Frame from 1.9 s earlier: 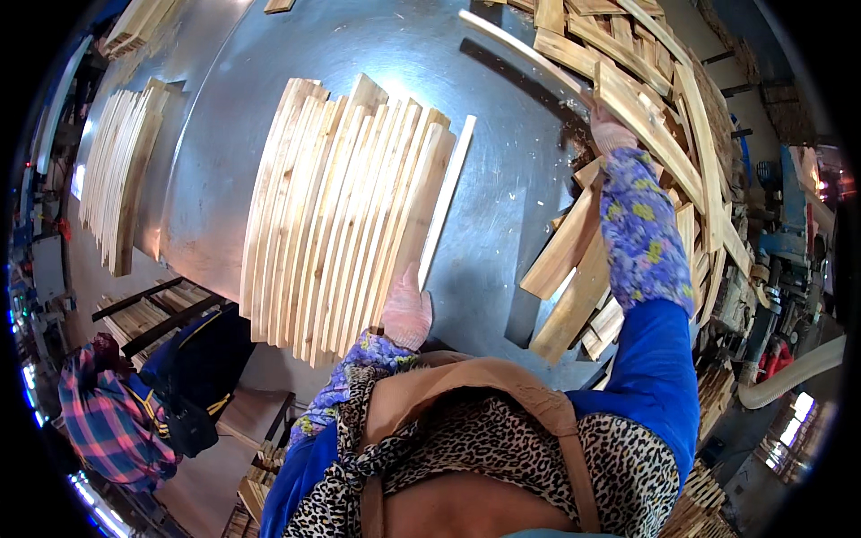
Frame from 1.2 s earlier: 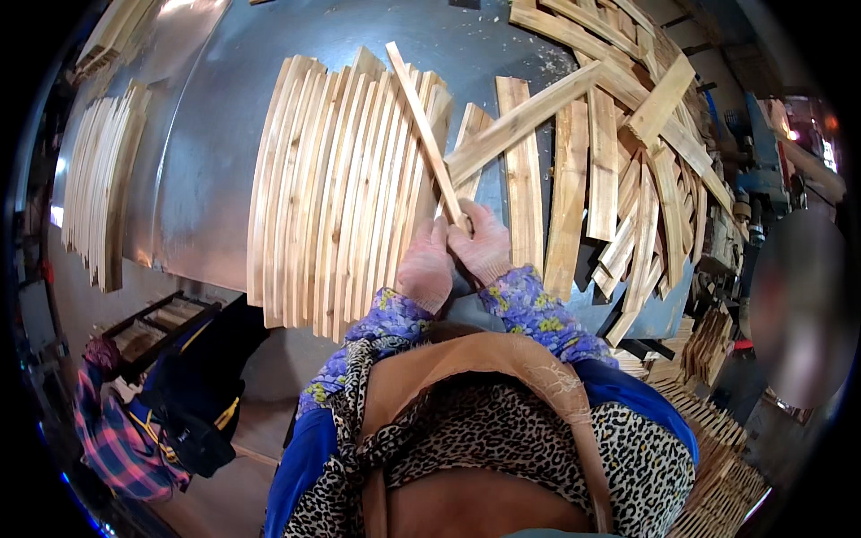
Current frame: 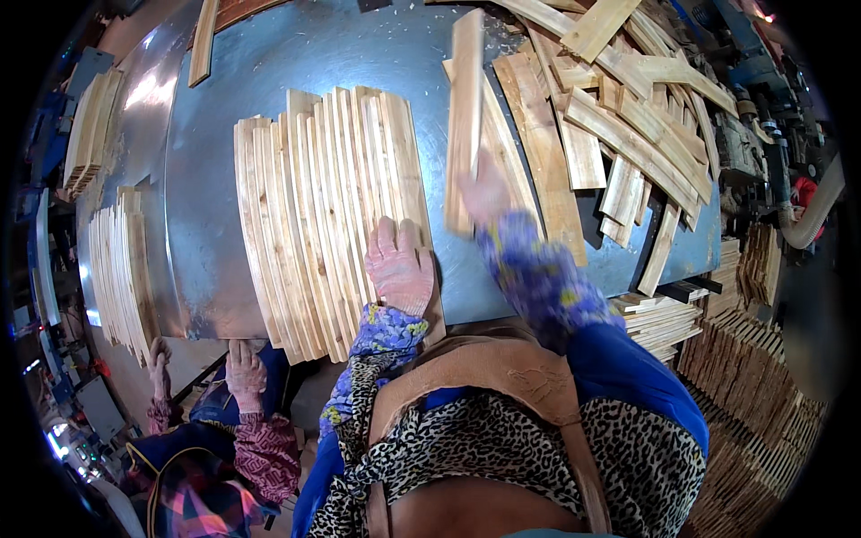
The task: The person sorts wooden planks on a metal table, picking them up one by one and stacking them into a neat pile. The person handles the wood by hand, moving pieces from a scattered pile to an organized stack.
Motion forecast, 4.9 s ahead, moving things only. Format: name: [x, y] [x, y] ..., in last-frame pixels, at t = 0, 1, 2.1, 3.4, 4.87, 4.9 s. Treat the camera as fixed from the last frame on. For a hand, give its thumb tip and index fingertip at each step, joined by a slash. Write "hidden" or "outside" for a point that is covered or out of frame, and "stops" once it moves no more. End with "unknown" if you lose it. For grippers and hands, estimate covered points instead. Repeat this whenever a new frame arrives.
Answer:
wooden plank with a dark knot: [465, 121] [458, 210] [358, 221] [295, 245] [290, 253] [290, 253]
pale wooden plank: [541, 148] [539, 141] [453, 85] [400, 158] [348, 154] [348, 153]
long curved wooden plank: hidden hidden [519, 39] [519, 39] [433, 31] [432, 29]
left hand: [427, 252]/[408, 220] [463, 212]/[455, 205] [380, 270]/[348, 263] [290, 291]/[274, 285] [386, 237]/[356, 215] [385, 237]/[355, 216]
right hand: [450, 177]/[462, 157] [536, 209]/[560, 176] [420, 87]/[444, 64] [431, 175]/[417, 170] [498, 55]/[487, 35] [499, 55]/[487, 35]

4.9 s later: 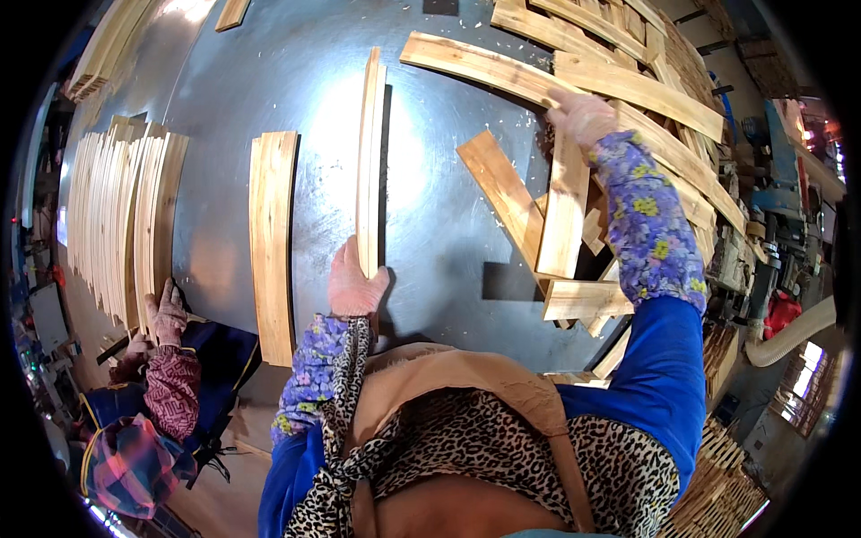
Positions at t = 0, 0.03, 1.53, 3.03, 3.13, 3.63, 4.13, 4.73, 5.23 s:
pale wooden plank: [370, 175] [370, 174] [363, 192] [358, 212] [354, 214] [380, 246] [364, 241] [260, 300] [276, 264]
long curved wooden plank: [504, 74] [504, 72] [383, 200] [373, 222] [370, 223] [386, 259] [373, 251] [382, 207] [385, 245]
light wooden plank: hidden hidden [568, 152] [386, 219] [383, 220] [397, 255] [386, 245] [400, 199] [401, 239]
light wooden plank: hidden hidden hidden [601, 190] [592, 190] [561, 200] [392, 255] [405, 204] [410, 239]
left hand: [382, 268]/[359, 235] [381, 268]/[357, 236] [381, 297]/[347, 262] [384, 322]/[325, 281] [380, 320]/[324, 280] [350, 317]/[378, 286] [379, 310]/[368, 276] [332, 295]/[324, 272] [330, 230]/[305, 207]
right hand: [556, 119]/[553, 91] [557, 120]/[553, 92] [531, 181]/[505, 140] [398, 269]/[409, 246] [453, 211]/[481, 194] [521, 238]/[570, 215] [386, 297]/[401, 261] [380, 264]/[393, 221] [384, 266]/[418, 221]

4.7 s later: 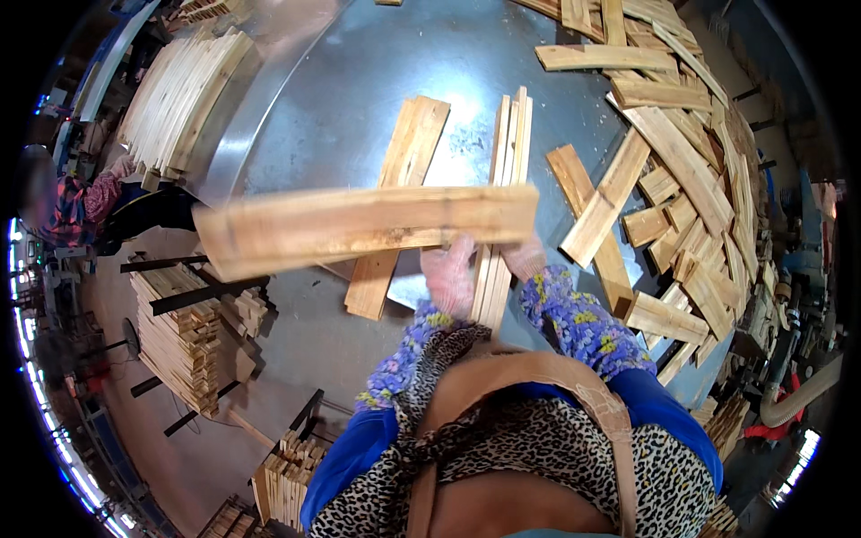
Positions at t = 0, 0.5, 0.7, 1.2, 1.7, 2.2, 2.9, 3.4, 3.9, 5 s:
wooden plank with a dark knot: [401, 182] [401, 182] [375, 187] [349, 172] [310, 148] [303, 171] stops
pale wooden plank: [370, 226] [383, 208] [390, 199] [358, 173] [314, 150] [308, 173] stops
long curved wooden plank: [500, 182] [492, 218] [489, 217] [430, 205] [335, 168] [333, 168] [333, 168] [333, 168] hidden hidden
light wooden plank: [514, 182] [505, 218] [501, 216] [440, 207] [343, 173] [343, 171] [343, 171] [343, 171] hidden hidden
light wooden plank: [523, 182] [517, 217] [512, 215] [448, 207] [353, 177] [352, 173] [352, 173] [352, 173] hidden hidden
wooden plank with brown streak: [605, 195] [605, 195] [605, 195] [605, 195] [605, 195] [583, 203] [360, 173] [369, 158] hidden hidden
orange-brown wooden plank: [595, 229] [595, 229] [595, 229] [595, 229] [595, 229] [595, 229] [535, 210] [384, 153] [390, 149] hidden
wide pale wooden plank: hidden hidden hidden hidden hidden hidden [665, 175] [665, 175] [665, 175] [638, 113]
left hand: [458, 229]/[447, 215] [447, 190]/[431, 163] [400, 233]/[358, 185] [365, 220]/[339, 174] [315, 181]/[294, 164] [515, 217]/[514, 214] [342, 238]/[332, 204] [352, 221]/[334, 206] [478, 187]/[476, 156] [572, 70]/[554, 32]
right hand: [487, 231]/[497, 204] [487, 236]/[518, 210] [480, 236]/[513, 211] [413, 229]/[455, 199] [350, 203]/[381, 177] [556, 228]/[580, 219] [548, 217]/[527, 215] [364, 236]/[373, 227] [574, 165]/[571, 167] [629, 131]/[628, 132]

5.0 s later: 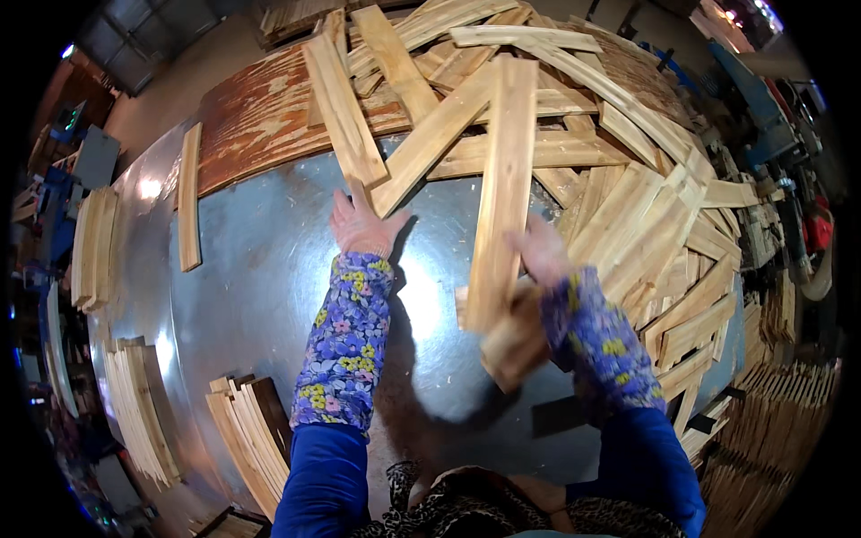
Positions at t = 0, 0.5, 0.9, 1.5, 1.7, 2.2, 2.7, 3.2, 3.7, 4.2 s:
wide pale wooden plank: [503, 188] [517, 296] [572, 308] [393, 376] [374, 395] [386, 423] [342, 430] [323, 451] stops
curved light wooden plank: [433, 134] [432, 129] [418, 290] [392, 351] [372, 376] [391, 400] [342, 422] [316, 455] stops
light wooden plank: hidden hidden [624, 352] [612, 338] [613, 344] [394, 410] [376, 421] [327, 457] stops
curved pale wooden plank: hidden hidden hidden hidden hidden [546, 468] [546, 468] [546, 468] [580, 328] [373, 468]
left hand: [393, 211]/[342, 180] [371, 217]/[374, 171] [407, 430]/[404, 368] [383, 436]/[404, 430] [372, 460]/[403, 455] [390, 484]/[397, 465] [364, 507]/[342, 495] [389, 523]/[362, 511] [444, 492]/[428, 474] [426, 455]/[438, 438]
right hand: [504, 236]/[505, 226] [546, 383]/[542, 362] [572, 384]/[573, 356] [582, 401]/[605, 370] [580, 389]/[601, 355] [379, 399]/[384, 389] [361, 417]/[372, 408] [403, 441]/[403, 409] [597, 374]/[631, 333] [462, 392]/[452, 374]

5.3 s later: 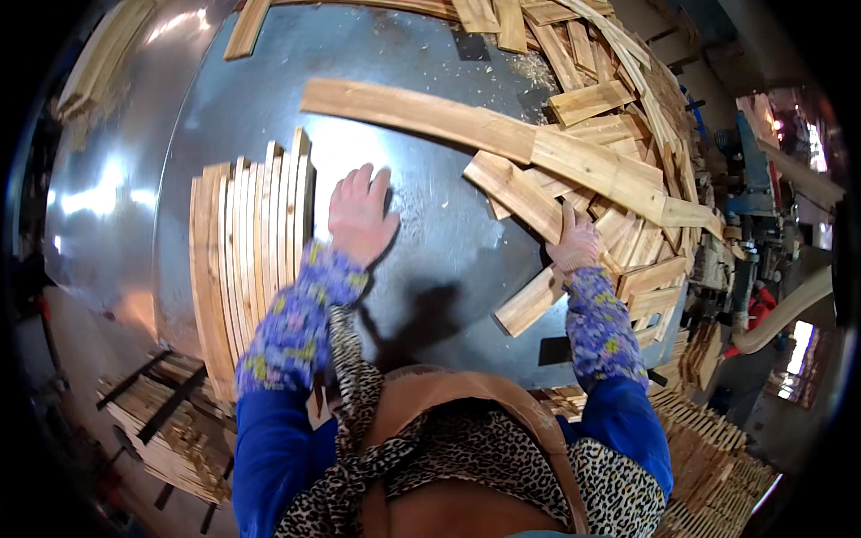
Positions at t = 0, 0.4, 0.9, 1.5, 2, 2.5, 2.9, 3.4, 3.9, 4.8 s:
long tan wooden plank: [417, 114] [425, 95] [419, 84] [427, 83] [357, 235] [328, 240] hidden hidden hidden hidden
pale wooden plank: [531, 204] [521, 157] [495, 191] [377, 179] [323, 244] [303, 250] hidden hidden hidden hidden
pale yellowish wooden plank: hidden hidden hidden hidden hidden [307, 244] [257, 198] [197, 273] [211, 259] [204, 302]
tan wooden plank: hidden hidden hidden hidden hidden hidden hidden hidden [532, 298] [510, 295]
left hand: [389, 212]/[382, 173] [392, 76]/[391, 75] [448, 131]/[446, 138] [381, 260]/[352, 244] [338, 295]/[303, 271] [336, 325]/[292, 304] [300, 296]/[281, 282] [223, 313]/[181, 293] [220, 304]/[194, 296] [477, 321]/[459, 312]
right hand: [550, 246]/[568, 203] [538, 233]/[569, 187] [498, 216]/[510, 180] [455, 146]/[479, 118] [352, 309]/[362, 267] [310, 142]/[319, 107] [258, 220]/[277, 170] [316, 246]/[329, 206] [353, 312]/[363, 278] [577, 233]/[603, 210]

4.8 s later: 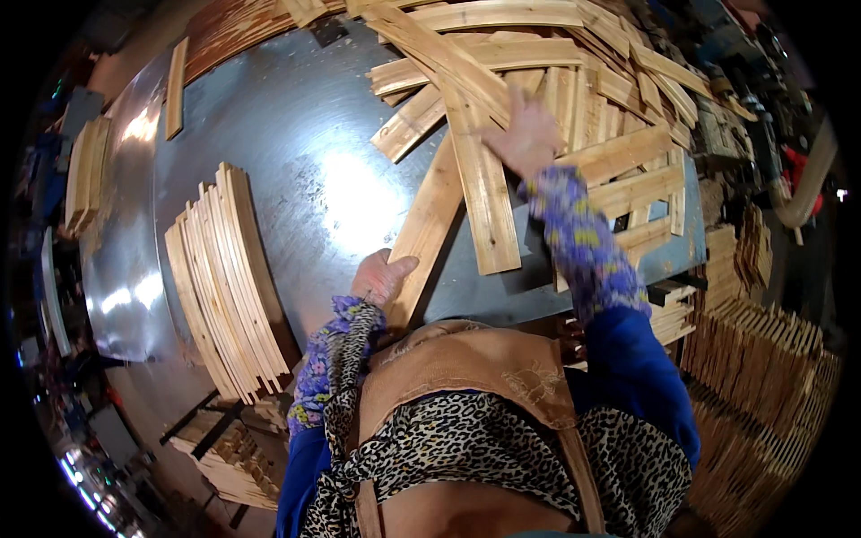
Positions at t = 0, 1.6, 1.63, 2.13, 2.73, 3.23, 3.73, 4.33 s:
tan wooden plank: [428, 222] [278, 249] [279, 248] [263, 236] stops
light wooden plank: hidden [320, 29] [324, 10] hidden hidden hidden hidden hidden
tan wooden plank: [482, 182] [482, 182] [482, 182] [383, 122] [342, 113] [329, 165] [327, 196] [320, 184]
pale curved wooden plank: hidden [374, 8] [374, 8] [374, 8] outside [267, 120] [269, 211] [258, 155]
knotty tan wooden plank: hidden hidden hidden hidden [383, 158] [383, 158] [379, 175] [329, 182]
curved tan wooden plank: hidden hidden hidden hidden [375, 54] [375, 54] [375, 54] [332, 26]
left hand: [415, 261]/[405, 259] [318, 333]/[281, 312] [317, 333]/[281, 312] [368, 221]/[338, 195] [325, 196]/[292, 172] [335, 238]/[318, 219] [315, 231]/[336, 234] [310, 208]/[352, 204]
right hand: [483, 134]/[509, 99] [314, 59]/[347, 24] [323, 29]/outside [383, 157]/[396, 132] [432, 6]/[436, 16] [360, 166]/[362, 158] [371, 190]/[383, 185] [382, 77]/[414, 68]

